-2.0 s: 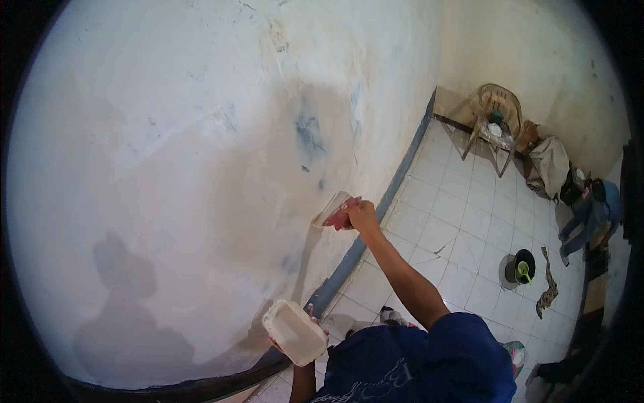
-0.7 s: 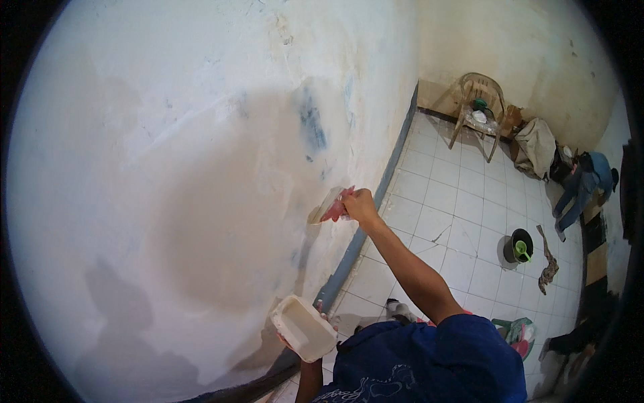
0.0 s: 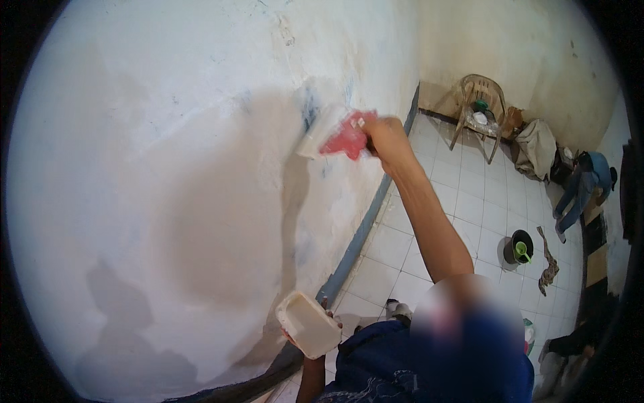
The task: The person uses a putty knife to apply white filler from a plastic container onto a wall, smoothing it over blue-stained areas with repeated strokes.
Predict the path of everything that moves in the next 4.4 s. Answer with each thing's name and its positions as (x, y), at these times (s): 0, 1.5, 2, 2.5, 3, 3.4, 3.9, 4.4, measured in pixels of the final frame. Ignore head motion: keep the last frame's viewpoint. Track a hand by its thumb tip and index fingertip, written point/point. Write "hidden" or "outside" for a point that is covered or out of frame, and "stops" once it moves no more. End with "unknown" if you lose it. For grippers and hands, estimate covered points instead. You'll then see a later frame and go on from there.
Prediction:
red putty knife: (340, 135) (308, 124) (343, 138) (308, 139) (347, 164) (326, 129) (337, 173) (350, 187)
left hand: (279, 330)/(305, 302) (272, 330)/(300, 302) (273, 328)/(299, 301) (270, 332)/(296, 304) (271, 327)/(298, 300) (270, 335)/(300, 306) (270, 332)/(295, 303) (269, 334)/(293, 306)
right hand: (359, 119)/(356, 130) (306, 145)/(307, 138) (342, 152)/(341, 144) (308, 160)/(308, 150) (352, 157)/(351, 167) (329, 119)/(334, 129) (333, 184)/(335, 173) (354, 183)/(352, 186)

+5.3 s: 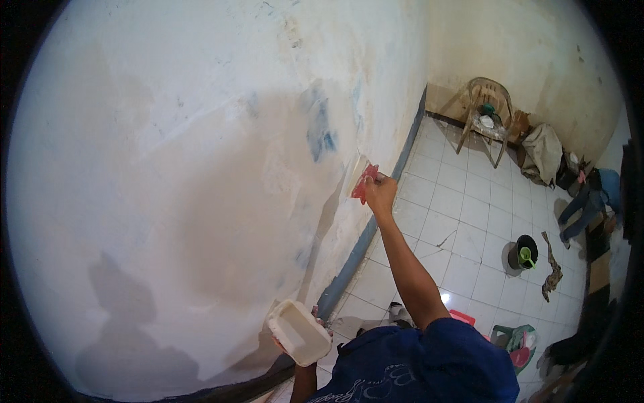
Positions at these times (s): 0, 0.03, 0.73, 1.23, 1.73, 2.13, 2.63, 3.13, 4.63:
red putty knife: (363, 180) (361, 181) (351, 110) (314, 157) (357, 177) (327, 134) (353, 147) (323, 212) (330, 150)
right hand: (370, 175)/(368, 177) (368, 175)/(366, 179) (371, 99)/(365, 103) (310, 181)/(308, 164) (364, 169)/(359, 166) (329, 121)/(332, 121) (355, 156)/(356, 150) (322, 225)/(321, 217) (332, 165)/(332, 151)

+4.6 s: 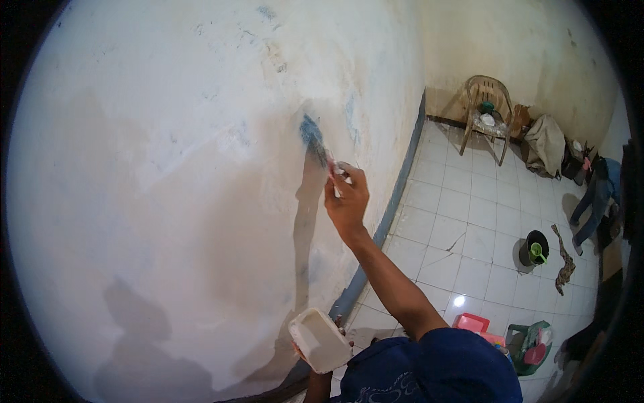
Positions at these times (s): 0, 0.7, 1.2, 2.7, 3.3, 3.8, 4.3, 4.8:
red putty knife: (330, 164) (344, 154) (360, 120) (317, 171) (331, 142) (348, 158) (332, 216) (330, 167)
right hand: (333, 178)/(331, 165) (349, 143)/(348, 144) (373, 105)/(369, 111) (313, 195)/(309, 182) (336, 132)/(338, 126) (355, 165)/(355, 154) (329, 228)/(327, 223) (330, 155)/(337, 149)

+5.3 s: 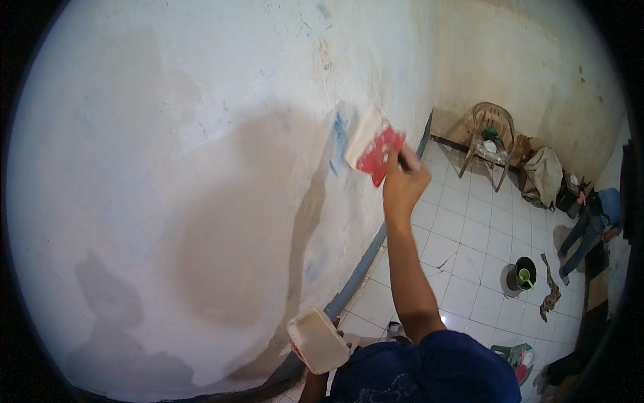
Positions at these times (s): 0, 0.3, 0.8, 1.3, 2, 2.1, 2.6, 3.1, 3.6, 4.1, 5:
red putty knife: (374, 147) (349, 199) (380, 224) (361, 221) (361, 210) (358, 211) (350, 200) (345, 155) (381, 111) (342, 147) (337, 134)
plastic container of white filler: (318, 341) (317, 341) (315, 345) (319, 342) (352, 332) (349, 333) (337, 324) (339, 321) (341, 318) (335, 318) (335, 318)
left hand: (287, 343)/(316, 320) (285, 343)/(314, 320) (283, 348)/(312, 324) (291, 347)/(317, 323) (324, 345)/(340, 312) (321, 346)/(335, 314) (305, 331)/(330, 302) (305, 327)/(334, 296) (307, 321)/(337, 294) stops
right hand: (387, 149)/(389, 143) (346, 207)/(348, 200) (401, 219)/(400, 221) (376, 213)/(370, 215) (374, 199)/(376, 207) (372, 197)/(373, 205) (364, 186)/(363, 195) (358, 130)/(353, 135) (406, 95)/(398, 100) (337, 166)/(339, 158) (336, 146)/(335, 140)

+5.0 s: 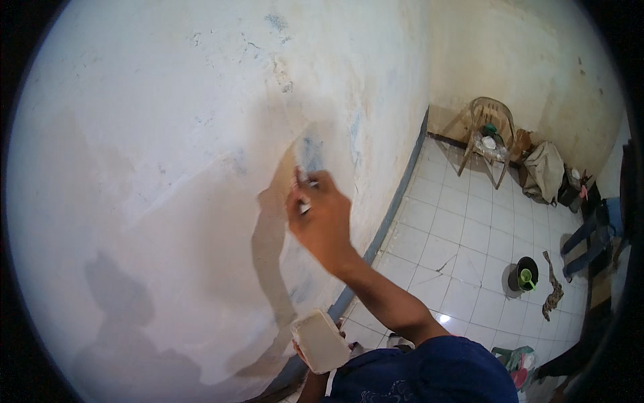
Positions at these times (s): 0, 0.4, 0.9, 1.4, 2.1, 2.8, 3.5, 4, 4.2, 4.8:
red putty knife: (301, 175) (341, 186) (350, 212) (296, 252) (315, 244) (352, 232) (312, 247) (319, 243) (294, 286) (348, 250)
plastic container of white filler: (320, 341) (314, 341) (312, 339) (316, 343) (313, 338) (315, 338) (310, 343) stops
right hand: (299, 189)/(298, 182) (332, 202)/(334, 183) (345, 222)/(346, 209) (292, 272)/(290, 257) (312, 257)/(309, 241) (344, 239)/(346, 230) (307, 265)/(308, 257) (314, 250)/(316, 241) (296, 298)/(293, 287) (343, 259)/(344, 252)

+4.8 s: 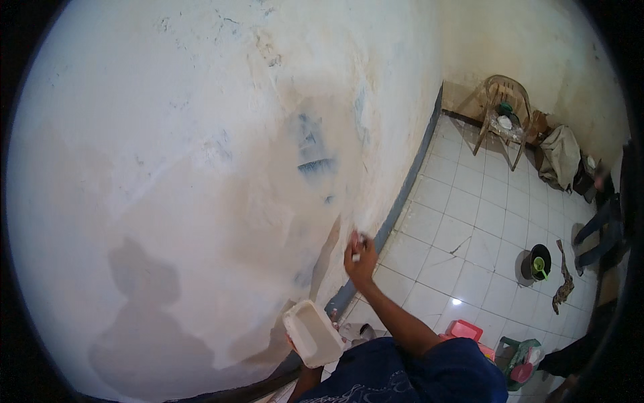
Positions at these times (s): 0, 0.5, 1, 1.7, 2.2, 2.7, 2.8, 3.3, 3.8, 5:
red putty knife: (355, 237) (316, 249) (302, 238) (355, 229) (305, 271) (292, 289) (323, 290) (266, 277) (279, 286) (335, 271)
plastic container of white filler: (313, 333) (311, 334) (309, 334) (310, 333) hidden hidden hidden (304, 352) (300, 351) (295, 350)
right hand: (350, 246)/(351, 238) (310, 261)/(311, 249) (306, 251)/(303, 240) (350, 236)/(351, 228) (307, 277)/(305, 264) (294, 302)/(290, 292) (319, 296)/(317, 284) (268, 286)/(267, 278) (285, 302)/(280, 298) (331, 279)/(331, 277)

